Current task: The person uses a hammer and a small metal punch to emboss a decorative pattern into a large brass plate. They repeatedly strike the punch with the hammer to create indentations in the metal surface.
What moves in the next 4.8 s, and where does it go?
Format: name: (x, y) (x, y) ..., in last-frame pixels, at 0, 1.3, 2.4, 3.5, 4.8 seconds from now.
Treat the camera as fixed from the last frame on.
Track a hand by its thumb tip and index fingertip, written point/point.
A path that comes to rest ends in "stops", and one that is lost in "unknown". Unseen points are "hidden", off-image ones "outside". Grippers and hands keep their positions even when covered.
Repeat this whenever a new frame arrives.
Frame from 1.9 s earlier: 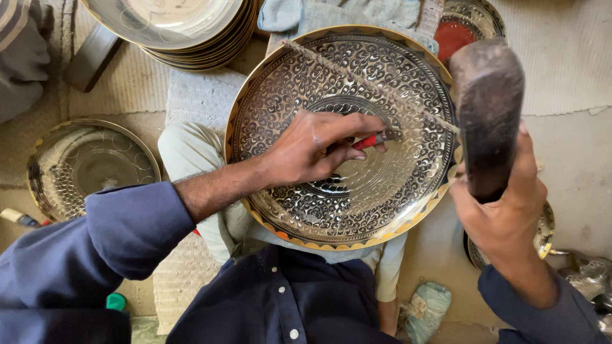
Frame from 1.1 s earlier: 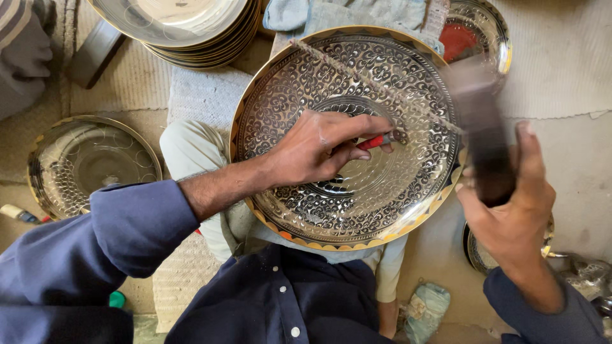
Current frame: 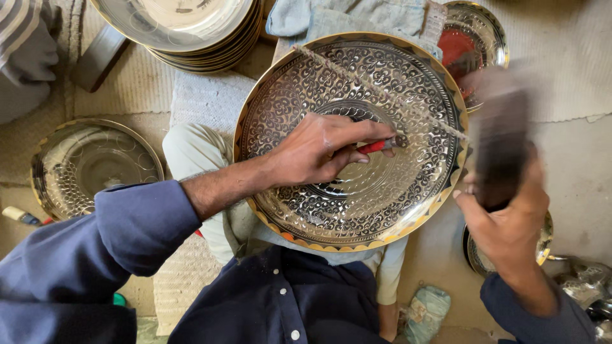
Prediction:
dark wooden mallet: (503, 139) (456, 152) (477, 224) (465, 176) (509, 174)
small red-handled metal punch: (380, 145) (378, 150) (382, 156) (384, 157) (388, 152)
left hand: (361, 157)/(393, 129) (360, 161)/(389, 134) (364, 168)/(404, 144) (360, 163)/(407, 143) (361, 157)/(408, 139)
right hand: (462, 186)/(504, 138) (466, 190)/(499, 144) (409, 223)/(463, 219) (454, 217)/(498, 184) (462, 204)/(522, 171)

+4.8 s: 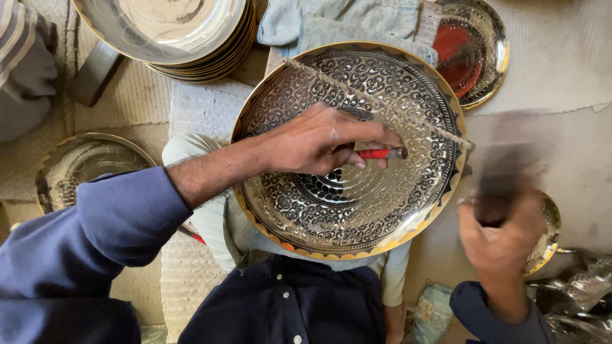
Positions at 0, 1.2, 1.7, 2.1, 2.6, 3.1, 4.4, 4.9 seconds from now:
dark wooden mallet: (505, 170) (497, 158) (538, 145) (525, 146) (512, 149) (448, 160) (522, 173) (487, 169)
small red-handled metal punch: (381, 154) (382, 150) (384, 148) (384, 148) (381, 150) (379, 146) (392, 159) (394, 158)
right hand: (460, 202)/(517, 167) (464, 198)/(505, 158) (463, 194)/(511, 151) (467, 192)/(506, 159) (462, 189)/(518, 139) (471, 191)/(502, 155) (452, 210)/(485, 185) (459, 201)/(521, 165)

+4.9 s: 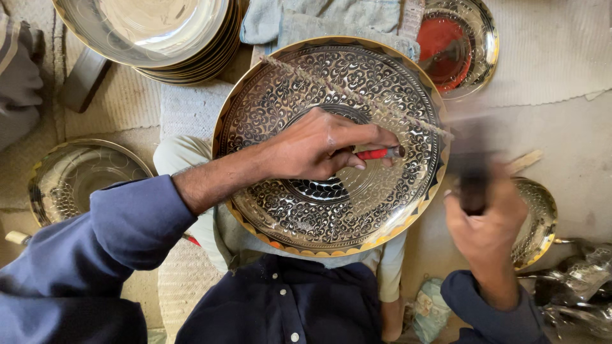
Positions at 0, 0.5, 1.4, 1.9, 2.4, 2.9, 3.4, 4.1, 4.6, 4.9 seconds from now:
dark wooden mallet: (473, 161) (430, 150) (540, 193) (497, 134) (508, 119) (471, 124) (503, 119) (471, 128) (446, 145) (476, 157)
small red-handled metal punch: (379, 153) (374, 153) (379, 143) (379, 142) (380, 142) (381, 141) (381, 141) (380, 144) (377, 130) (386, 146)
left hand: (350, 161)/(393, 139) (350, 160)/(392, 136) (361, 158)/(391, 126) (362, 157)/(392, 124) (361, 156)/(392, 124) (359, 154)/(395, 125) (356, 152)/(393, 123) (355, 154)/(389, 129) (369, 148)/(391, 120) (369, 160)/(399, 127)
right hand: (448, 194)/(505, 155) (448, 192)/(477, 150) (490, 191)/(590, 168) (462, 174)/(525, 135) (457, 176)/(497, 140) (458, 175)/(484, 151) (456, 175)/(511, 130) (462, 181)/(496, 127) (460, 182)/(489, 144) (459, 193)/(511, 163)

